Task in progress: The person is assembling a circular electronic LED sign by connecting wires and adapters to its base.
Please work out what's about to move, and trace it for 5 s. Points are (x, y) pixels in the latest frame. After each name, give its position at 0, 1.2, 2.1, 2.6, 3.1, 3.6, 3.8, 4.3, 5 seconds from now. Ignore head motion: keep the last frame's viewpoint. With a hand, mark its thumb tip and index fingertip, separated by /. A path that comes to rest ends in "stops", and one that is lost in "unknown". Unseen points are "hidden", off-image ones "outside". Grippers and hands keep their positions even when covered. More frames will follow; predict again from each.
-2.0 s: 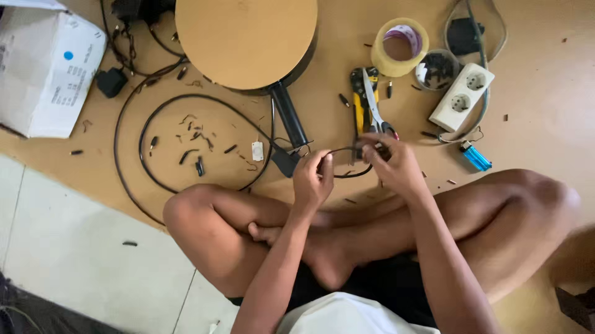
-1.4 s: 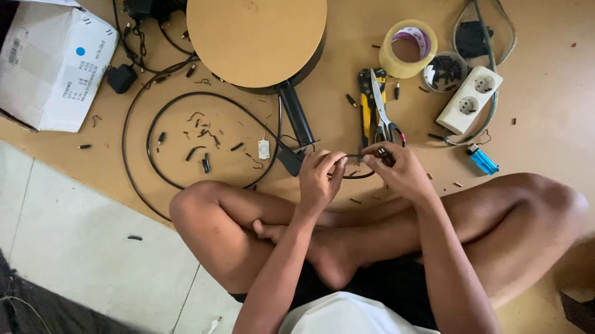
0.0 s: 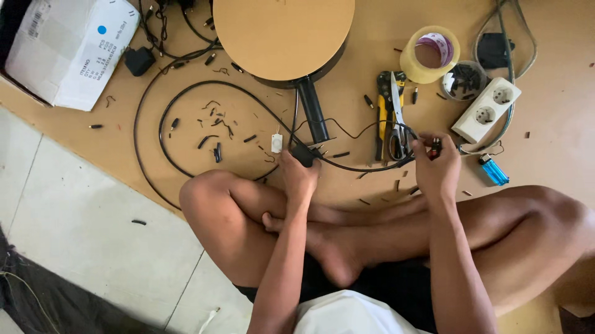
black power adapter: (305, 154) (298, 158) (367, 173) (388, 162) (404, 146) (408, 144) (407, 144) (417, 153) (417, 153)
black cable with small connector module: (223, 83) (238, 87) (209, 83) (209, 83) (209, 83) (201, 82) (202, 82) (206, 72) (235, 74)
left hand: (316, 159)/(289, 149) (310, 156)/(292, 145) (365, 174)/(360, 152) (308, 142)/(310, 145) (294, 150)/(285, 137) (281, 155)/(267, 140) (282, 148)/(277, 148) (315, 137)/(308, 131) (278, 164)/(268, 150)
right hand: (417, 142)/(422, 135) (426, 156)/(432, 136) (410, 149)/(410, 144) (387, 158)/(395, 151) (408, 154)/(430, 135) (410, 156)/(423, 144) (404, 156)/(421, 141) (371, 173)/(371, 152) (371, 152)/(367, 174)

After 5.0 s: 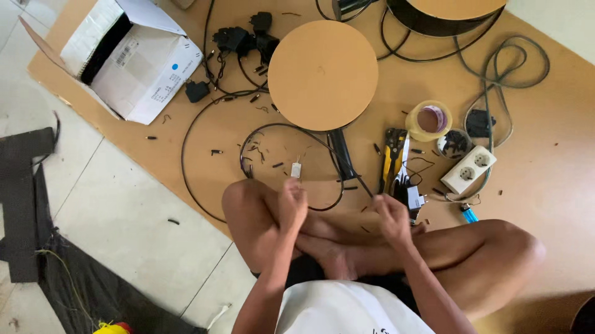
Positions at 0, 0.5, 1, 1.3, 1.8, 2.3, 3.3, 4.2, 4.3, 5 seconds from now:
black cable with small connector module: (284, 125) (299, 128) (311, 132) (308, 131) (361, 181) (437, 216) (434, 270) (417, 286) (420, 280) (435, 257)
left hand: (303, 191)/(295, 179) (280, 159)/(281, 160) (277, 161)/(262, 151) (264, 151)/(264, 149) (359, 183)/(341, 205) (426, 271)/(412, 273) (332, 200)/(346, 216) (330, 156)/(326, 160) (324, 159)/(326, 165) (327, 163)/(334, 159)
right hand: (377, 193)/(371, 209) (464, 185)/(451, 206) (476, 187)/(461, 197) (472, 188)/(466, 184) (434, 187)/(436, 170) (392, 197)/(381, 197) (394, 190)/(383, 164) (443, 200)/(442, 195) (426, 190)/(425, 179) (333, 198)/(340, 174)

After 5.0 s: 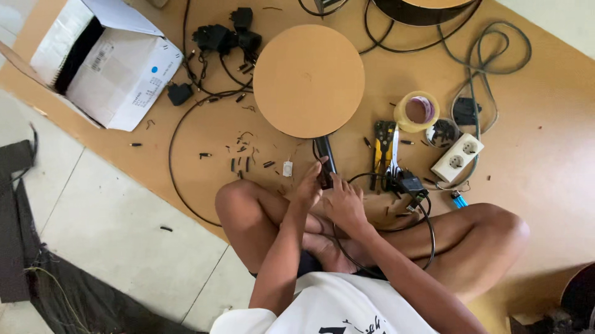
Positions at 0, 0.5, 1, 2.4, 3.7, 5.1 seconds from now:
black cable with small connector module: (431, 250) (448, 249) (446, 244) (453, 234) (449, 228) (442, 227)
left hand: (320, 163)/(326, 157) (325, 160)/(329, 158) (325, 161)/(328, 160) (329, 164)/(316, 171) (321, 151)/(322, 152) (312, 151)/(319, 149)
right hand: (327, 197)/(333, 173) (340, 171)/(341, 174) (351, 188)/(351, 189) (341, 170)/(340, 160) (339, 162)/(327, 151) (328, 150)/(329, 152)

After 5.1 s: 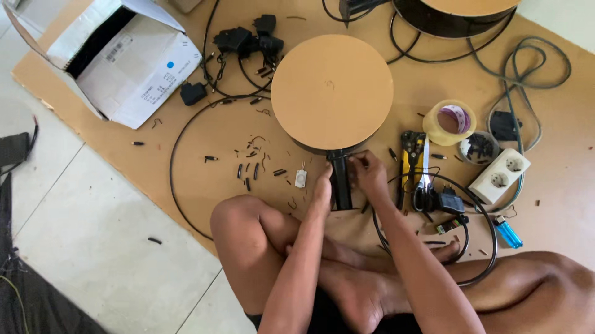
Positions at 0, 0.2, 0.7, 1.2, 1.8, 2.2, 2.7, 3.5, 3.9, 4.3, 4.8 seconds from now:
black cable with small connector module: (493, 258) (491, 254) (484, 249) (467, 243) (461, 249) (453, 257) (424, 264) (426, 255) (434, 256) (437, 255) (442, 252)
left hand: (329, 161)/(336, 162) (324, 162)/(331, 162) (334, 159)/(346, 169) (334, 167)/(340, 170) (352, 160)/(330, 162) (349, 163)/(324, 163) (350, 169)/(325, 167) (335, 176)/(335, 162) (336, 173)/(338, 165) stops
right hand: (349, 158)/(350, 162) (352, 153)/(352, 156) (351, 160)/(350, 157) (337, 170)/(346, 160) (341, 180)/(351, 162) (371, 187)/(373, 197) (342, 229)/(343, 216) (377, 178)/(371, 178) (387, 174)/(385, 164) (344, 179)/(348, 175) (348, 169)/(348, 173)

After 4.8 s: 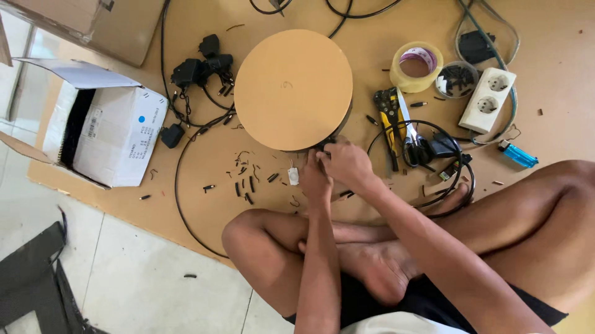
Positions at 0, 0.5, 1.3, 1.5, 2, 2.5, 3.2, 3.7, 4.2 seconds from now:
black cable with small connector module: (443, 199) (444, 200) (446, 195) (446, 196) (449, 197) (452, 196) (454, 196) (443, 196) (429, 205)
left hand: (321, 160)/(319, 154) (318, 156)/(318, 150) (329, 144)/(333, 146) (328, 144)/(335, 147) (326, 148)/(331, 153) (325, 150)/(332, 153) (325, 146)/(336, 141) (326, 150)/(334, 146) (328, 145)/(331, 148)
right hand: (323, 152)/(327, 155) (336, 145)/(336, 158) (336, 139)/(337, 145) (335, 138)/(337, 140) (335, 144)/(338, 139) (340, 136)/(343, 133) (347, 157)/(339, 145) (355, 172)/(347, 167) (381, 194)/(371, 201)

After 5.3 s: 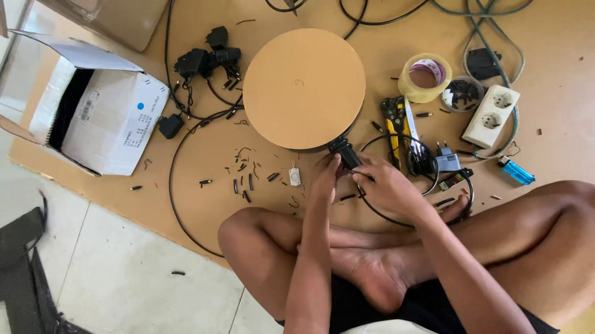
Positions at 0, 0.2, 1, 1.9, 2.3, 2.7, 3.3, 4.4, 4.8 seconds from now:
black cable with small connector module: (404, 224) (404, 224) (405, 222) (395, 220) (386, 217) (395, 221) (395, 221) (398, 221) (400, 223)
left hand: (343, 153)/(345, 154) (337, 155)/(330, 152) (341, 165)/(344, 141) (336, 161)/(341, 142) (334, 160)/(343, 142) (331, 157)/(330, 151) (338, 152)/(335, 145) (345, 143)/(348, 147) (342, 148)/(345, 153)
right hand: (353, 175)/(347, 170) (357, 173)/(347, 169) (366, 166)/(354, 163) (355, 166)/(350, 158) (349, 165)/(347, 161) (348, 149)/(348, 146) (348, 145)/(348, 141) (347, 144)/(350, 143) (353, 145)/(351, 142)

